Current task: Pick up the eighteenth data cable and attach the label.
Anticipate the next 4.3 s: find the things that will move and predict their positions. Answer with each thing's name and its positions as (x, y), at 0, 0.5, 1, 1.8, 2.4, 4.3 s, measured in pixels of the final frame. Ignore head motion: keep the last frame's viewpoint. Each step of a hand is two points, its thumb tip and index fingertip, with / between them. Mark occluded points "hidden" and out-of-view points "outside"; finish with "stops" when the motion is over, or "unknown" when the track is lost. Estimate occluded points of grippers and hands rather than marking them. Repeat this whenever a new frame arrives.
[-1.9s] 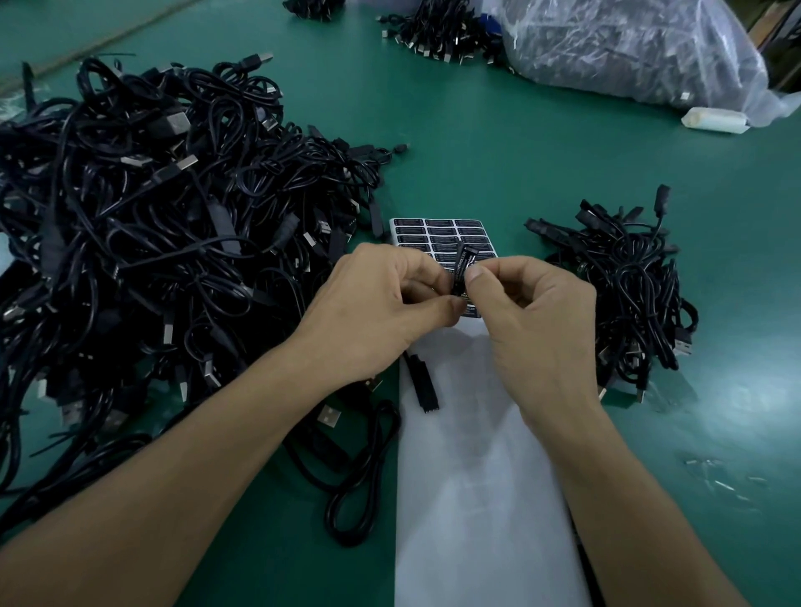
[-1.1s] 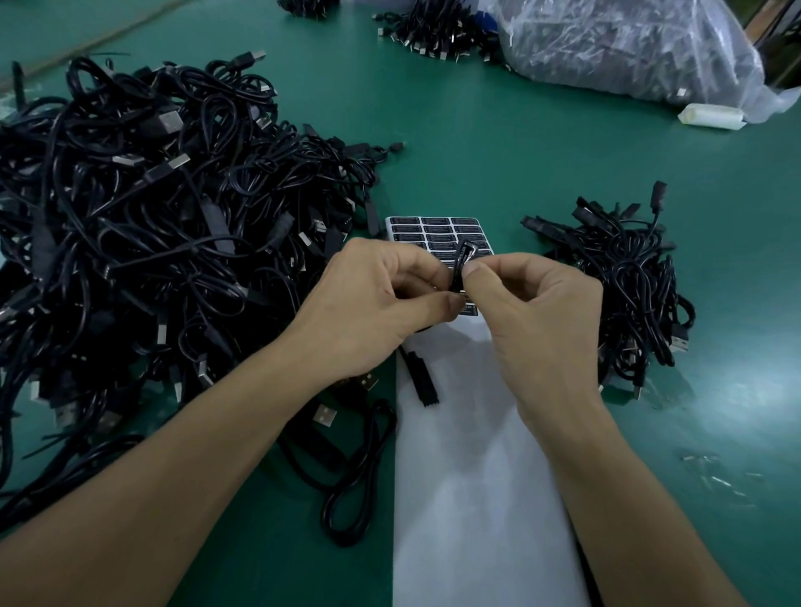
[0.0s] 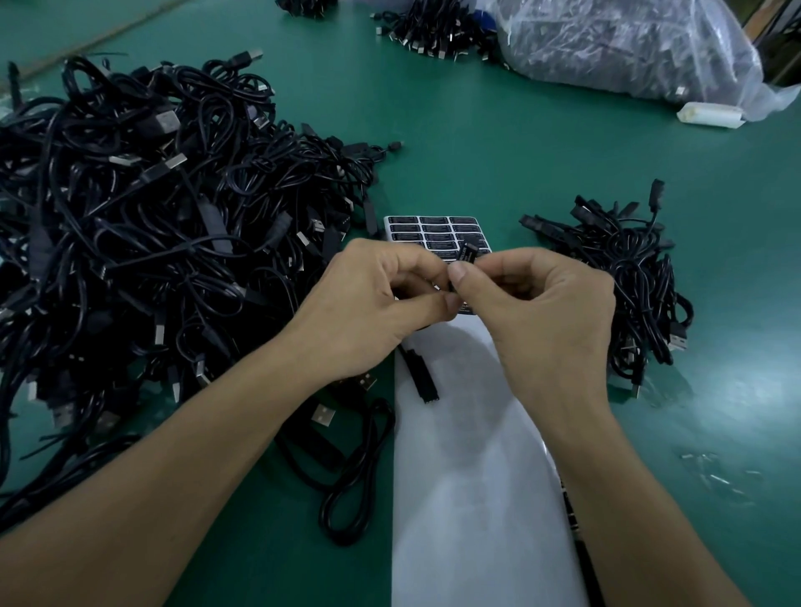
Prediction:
small black label: (467, 255) (470, 253) (466, 265) (467, 273) (466, 268) hidden
left hand: (459, 300)/(460, 299) (458, 299)/(456, 297) (458, 305)/(456, 300) (458, 304)/(464, 300) (476, 287)/(458, 308) unknown
right hand: (453, 260)/(463, 266) (455, 258)/(463, 266) (470, 255)/(469, 278) (466, 253)/(483, 282) (481, 242)/(468, 265) unknown

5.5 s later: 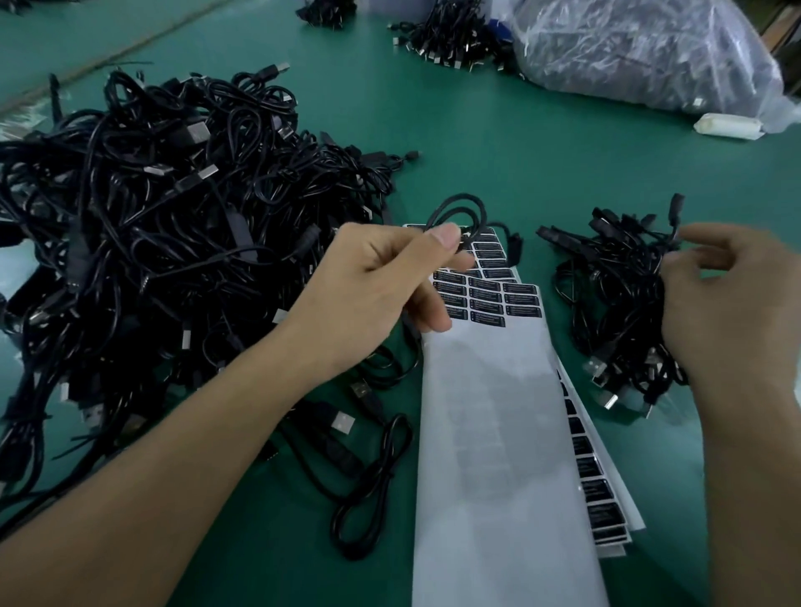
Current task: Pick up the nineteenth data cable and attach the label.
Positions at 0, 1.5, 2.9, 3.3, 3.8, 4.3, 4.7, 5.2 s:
black bundled data cable: (444, 232) (447, 264) (451, 294) stops
left hand: (448, 228)/(467, 269) (432, 252)/(458, 213) (445, 296)/(464, 293) (498, 320)/(491, 303) (487, 312)/(486, 299) (477, 310)/(483, 300) (468, 308)/(480, 296) (479, 309)/(481, 297)
right hand: (673, 251)/(665, 226) (507, 279)/(495, 242) (502, 306)/(534, 247) (489, 305)/(524, 267) (486, 304)/(512, 276) (486, 301)/(531, 300) stops

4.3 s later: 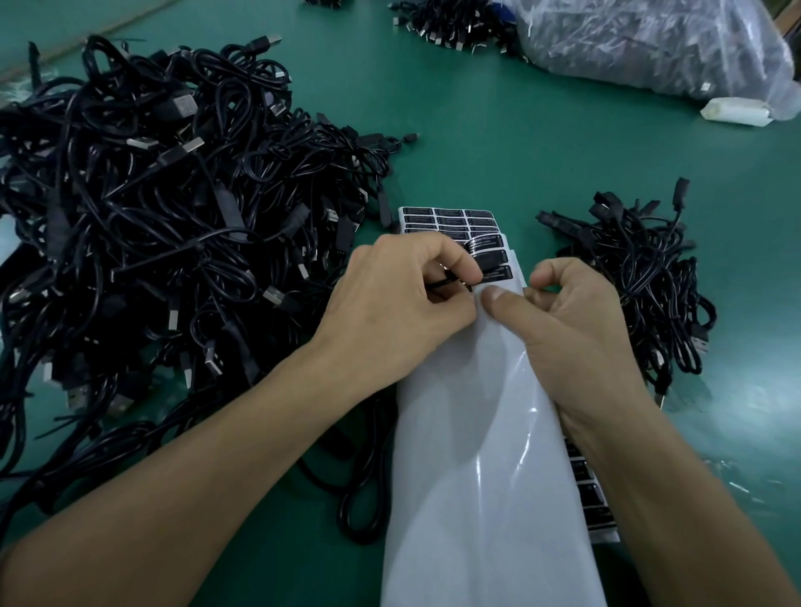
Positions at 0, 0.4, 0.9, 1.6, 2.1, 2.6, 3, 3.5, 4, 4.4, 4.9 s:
black bundled data cable: (448, 278) (447, 276) (447, 273) (444, 270) (441, 265) (443, 270) (441, 273) (430, 261) (430, 259) (457, 251) (453, 330)
small black label: hidden hidden hidden hidden hidden (474, 290) (468, 288) (461, 286) (464, 286) (503, 251) (508, 217)
white backing sheet with black labels: (486, 426) (487, 426) (487, 426) (482, 423) (482, 425) (494, 427) (472, 430) (472, 438) stops
left hand: (472, 293)/(478, 282) (463, 291)/(476, 279) (473, 292)/(476, 279) (469, 285)/(472, 273) (463, 291)/(469, 271) (486, 300)/(468, 277) (481, 302)/(467, 280) (454, 278)/(450, 267) (455, 272)/(449, 265) (450, 254)/(438, 259) (453, 294)/(460, 272)
right hand: (481, 284)/(529, 283) (488, 283)/(533, 279) (486, 281)/(534, 280) (486, 285)/(518, 281) (487, 293)/(520, 280) (488, 291)/(523, 281) (488, 292)/(519, 282) (499, 304)/(524, 289) (454, 297)/(472, 288) (503, 263)/(501, 257) (453, 302)/(506, 216)

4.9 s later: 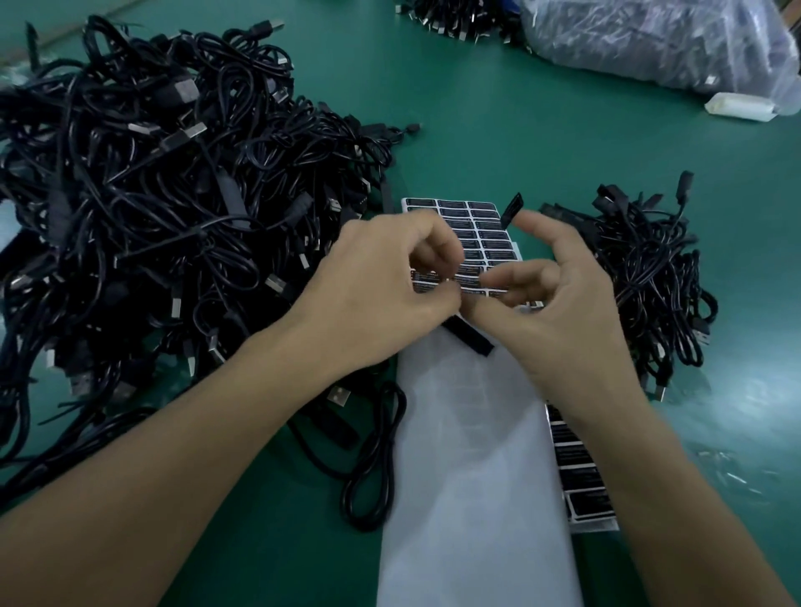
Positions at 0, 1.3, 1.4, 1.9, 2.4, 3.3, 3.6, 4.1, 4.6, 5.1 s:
black bundled data cable: (456, 323) (466, 284) (463, 276) (460, 270) (459, 282) stops
small black label: (512, 210) (538, 214) (522, 239) (495, 253) (479, 259) (472, 261) stops
left hand: (456, 287)/(463, 266) (465, 284)/(456, 298) (459, 278)/(451, 294) (462, 282)/(459, 294) (458, 297)/(480, 276) (461, 294)/(468, 274) stops
right hand: (456, 295)/(510, 209) (511, 255)/(541, 220) (523, 245)/(520, 247) (493, 261)/(485, 269) (486, 263)/(477, 271) (477, 258)/(472, 272) (476, 256)/(471, 271) stops

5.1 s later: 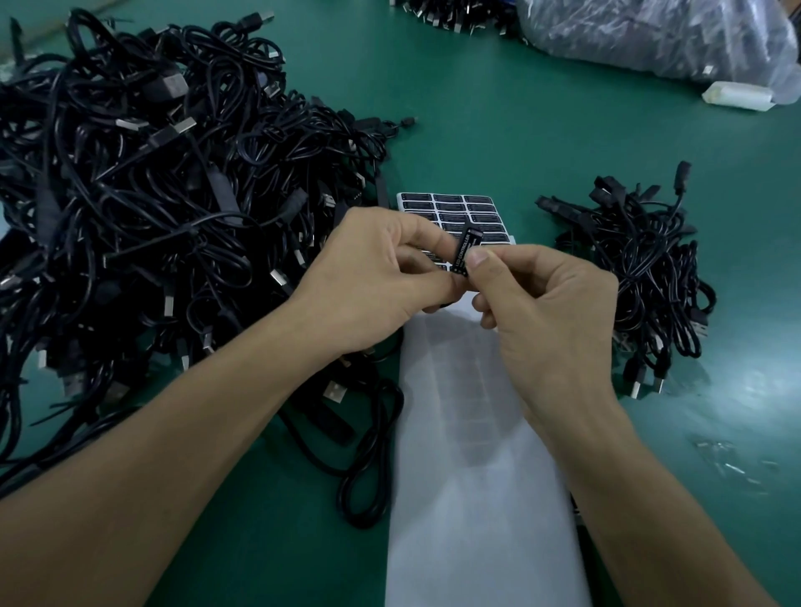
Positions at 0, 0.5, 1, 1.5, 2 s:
right hand: (470, 247)/(464, 258) (469, 245)/(462, 254) (461, 251)/(457, 253) (461, 252)/(466, 253) (466, 250)/(486, 232)

